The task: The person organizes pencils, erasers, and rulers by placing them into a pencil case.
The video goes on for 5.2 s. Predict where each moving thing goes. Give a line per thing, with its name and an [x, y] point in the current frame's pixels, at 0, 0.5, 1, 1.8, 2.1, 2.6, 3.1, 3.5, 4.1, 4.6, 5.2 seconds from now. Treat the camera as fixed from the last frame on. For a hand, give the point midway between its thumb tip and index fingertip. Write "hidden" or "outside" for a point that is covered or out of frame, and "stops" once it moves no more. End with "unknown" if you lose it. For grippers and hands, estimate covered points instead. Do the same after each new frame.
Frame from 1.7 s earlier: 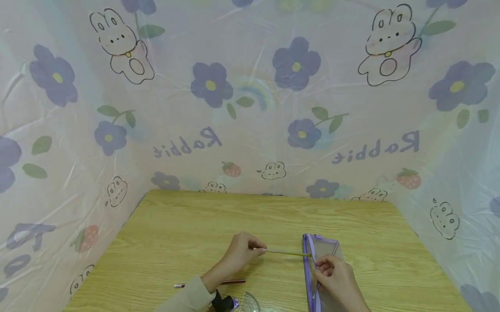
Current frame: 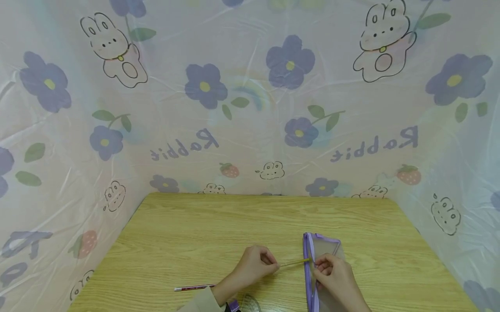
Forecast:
yellow pencil: [299, 262] [301, 264] [302, 267] [305, 266] [307, 264] [310, 262] [312, 260] [313, 257] stops
left hand: [281, 269] [283, 273] [286, 277] [289, 278] [290, 277] [293, 275] [296, 273] [297, 272] [300, 271] [302, 272] [304, 275]

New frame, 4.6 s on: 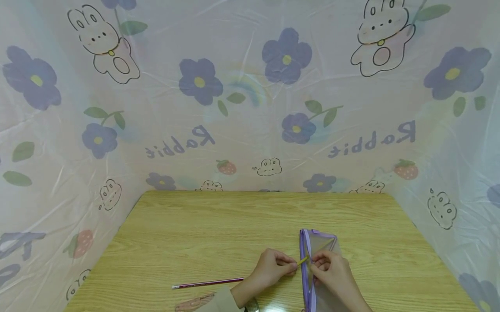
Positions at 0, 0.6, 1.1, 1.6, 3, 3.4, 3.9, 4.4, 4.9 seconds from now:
yellow pencil: [313, 254] [314, 255] [314, 259] [316, 262] [315, 275] stops
left hand: [300, 269] [302, 272] [307, 276] [313, 282] [297, 269] [291, 265] [282, 262] [276, 263] [265, 260]

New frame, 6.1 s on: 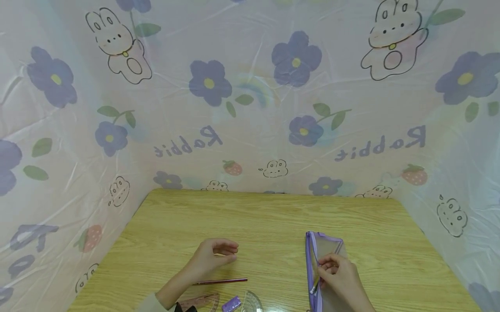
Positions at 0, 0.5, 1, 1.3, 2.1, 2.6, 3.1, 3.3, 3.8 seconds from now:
left hand: [239, 255] [227, 255] [213, 258] [205, 262] [188, 270] [182, 275] [181, 278] stops

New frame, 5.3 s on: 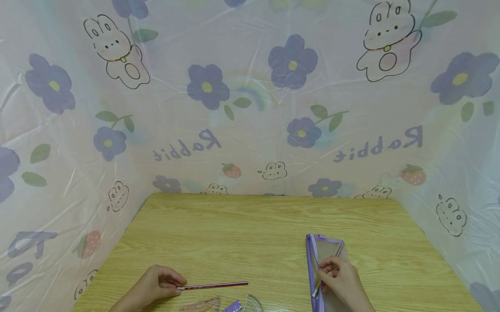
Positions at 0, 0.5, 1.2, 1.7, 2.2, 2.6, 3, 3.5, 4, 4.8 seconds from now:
red pencil: [213, 286] [213, 285] [213, 282] [213, 281] [213, 281] [212, 281] [213, 281] [213, 281] [212, 279] [220, 268]
left hand: [184, 290] [184, 291] [185, 288] [185, 286] [183, 286] [184, 285] [183, 287] [181, 288] [179, 285] [190, 277]

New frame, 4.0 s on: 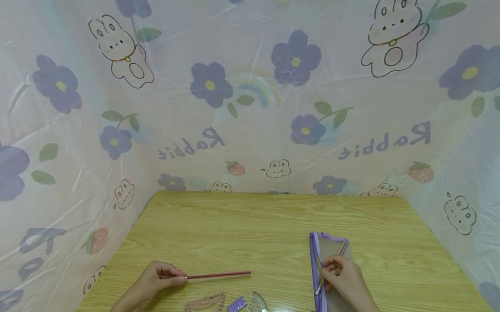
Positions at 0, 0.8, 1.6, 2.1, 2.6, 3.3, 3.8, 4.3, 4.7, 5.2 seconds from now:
red pencil: [216, 276] [224, 265] [237, 265] [250, 264] [262, 264] [269, 260] [274, 257] [280, 254] [287, 253] [295, 252]
left hand: [184, 282] [194, 274] [210, 273] [220, 271] [231, 270] [239, 268] [245, 263] [252, 260] [260, 259] [269, 259]

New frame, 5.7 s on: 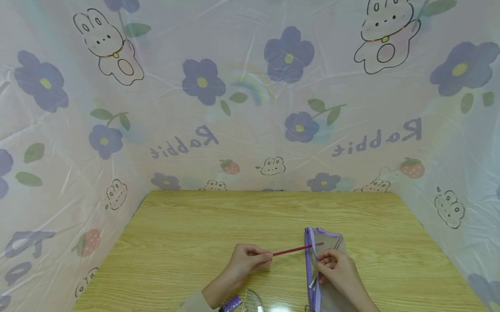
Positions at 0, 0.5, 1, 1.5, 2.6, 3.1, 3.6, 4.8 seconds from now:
red pencil: [295, 250] [301, 248] [305, 246] [307, 245] [309, 243] [311, 245] [314, 251] [318, 258]
left hand: [272, 258] [278, 257] [284, 255] [287, 254] [290, 253] [294, 257] [301, 269] [308, 279]

